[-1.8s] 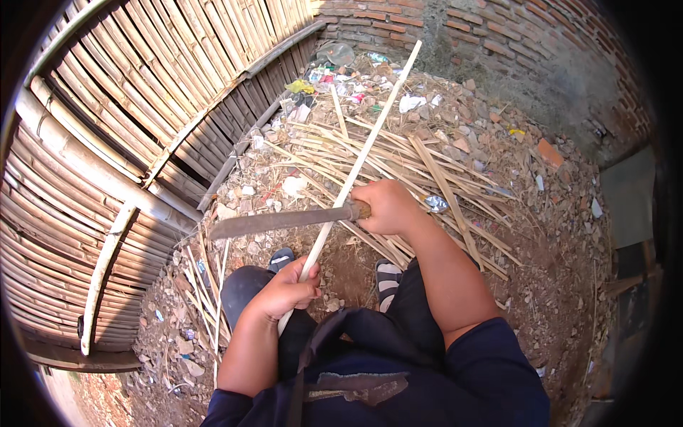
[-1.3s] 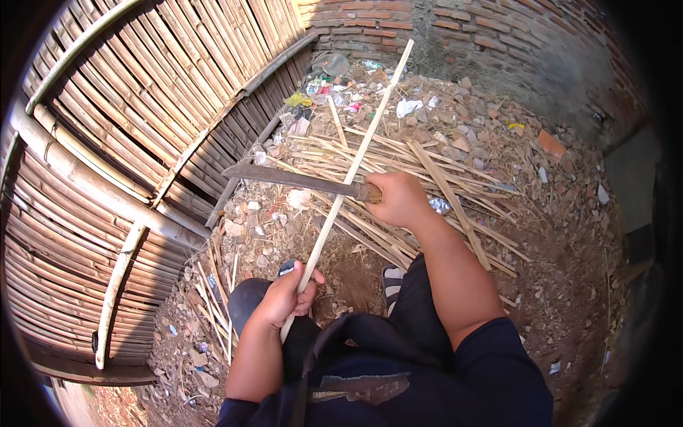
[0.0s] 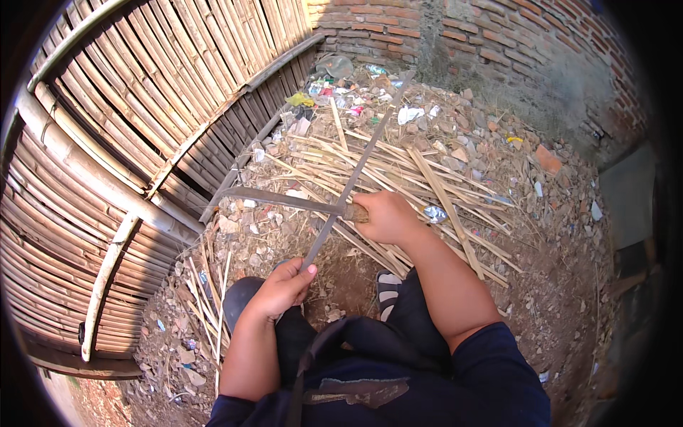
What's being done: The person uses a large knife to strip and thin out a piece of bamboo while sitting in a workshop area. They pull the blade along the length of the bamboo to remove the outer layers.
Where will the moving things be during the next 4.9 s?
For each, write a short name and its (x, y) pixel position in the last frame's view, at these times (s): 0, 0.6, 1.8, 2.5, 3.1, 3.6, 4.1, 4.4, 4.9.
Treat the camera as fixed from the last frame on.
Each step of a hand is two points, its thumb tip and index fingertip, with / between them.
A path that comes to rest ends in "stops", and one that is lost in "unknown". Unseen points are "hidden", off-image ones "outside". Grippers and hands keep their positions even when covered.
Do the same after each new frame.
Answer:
large knife with wooden handle: (297, 202) (299, 202) (335, 146) (314, 175) (313, 180) (337, 152) (313, 191) (316, 182) (301, 218)
left hand: (314, 267)/(314, 276) (323, 279)/(312, 280) (329, 275)/(319, 277) stops
right hand: (357, 224)/(357, 211) (357, 222)/(353, 207) (368, 194)/(376, 187) (365, 211)/(370, 200) (366, 215)/(369, 203) (373, 198)/(380, 188) (365, 217)/(371, 205) (366, 212)/(372, 199) (359, 230)/(362, 220)

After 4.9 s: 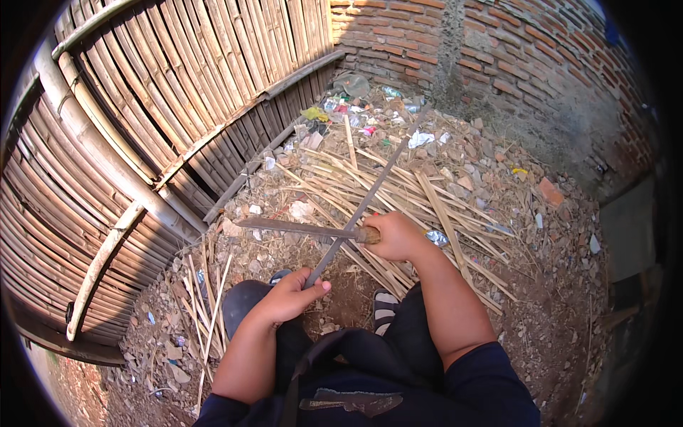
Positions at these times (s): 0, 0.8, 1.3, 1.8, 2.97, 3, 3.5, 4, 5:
large knife with wooden handle: (308, 228) (309, 225) (308, 225) (307, 228) (305, 233) (305, 233) (303, 236) (305, 237) (339, 182)
right hand: (364, 246)/(367, 236) (364, 245)/(369, 235) (364, 245)/(370, 237) (362, 246)/(368, 236) (361, 252)/(359, 236) (361, 251)/(358, 237) (360, 253)/(355, 238) (359, 254)/(355, 237) (372, 228)/(376, 217)

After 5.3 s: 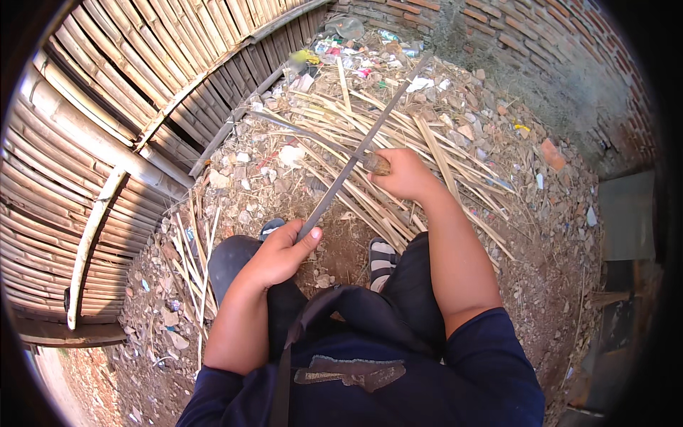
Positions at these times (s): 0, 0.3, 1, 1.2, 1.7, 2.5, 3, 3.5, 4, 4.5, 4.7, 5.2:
large knife with wooden handle: (320, 139) (298, 177) (348, 113) (322, 132) (343, 113) (313, 150) (308, 160) (306, 162) stops
right hand: (371, 180)/(373, 166) (365, 190)/(369, 177) (382, 164)/(390, 157) (376, 171)/(385, 163) (384, 163)/(389, 152) (370, 180)/(374, 164) (367, 186)/(371, 172) (366, 189)/(371, 175) (365, 189)/(368, 172) stops

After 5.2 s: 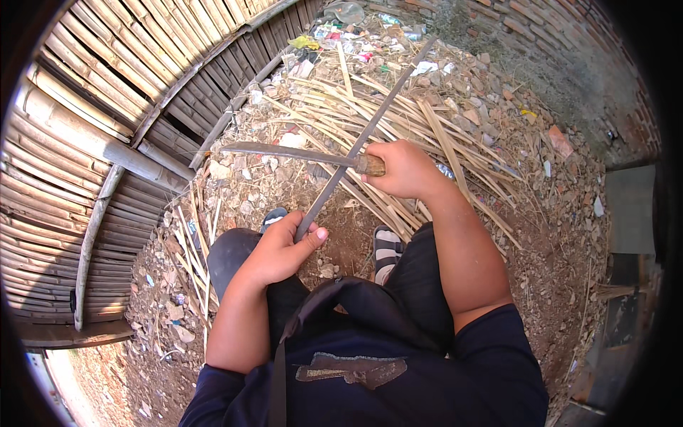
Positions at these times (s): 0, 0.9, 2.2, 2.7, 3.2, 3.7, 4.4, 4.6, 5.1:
large knife with wooden handle: (304, 154) (299, 156) (312, 149) (318, 135) (313, 143) (301, 174) (303, 164) (296, 188) (305, 169)
long thin bamboo strip: (363, 137) (363, 135) (350, 120) (350, 125) (347, 124) (346, 128) stops
left hand: (324, 232)/(314, 234) (316, 236)/(316, 233) (305, 233)/(309, 237) stops
right hand: (366, 179)/(367, 163) (358, 185)/(370, 169) (380, 180)/(382, 167) (383, 176)/(388, 166) (382, 178)/(385, 166) (378, 194)/(377, 180) (375, 191)/(379, 179) (372, 199)/(375, 186) (377, 194)/(379, 180)

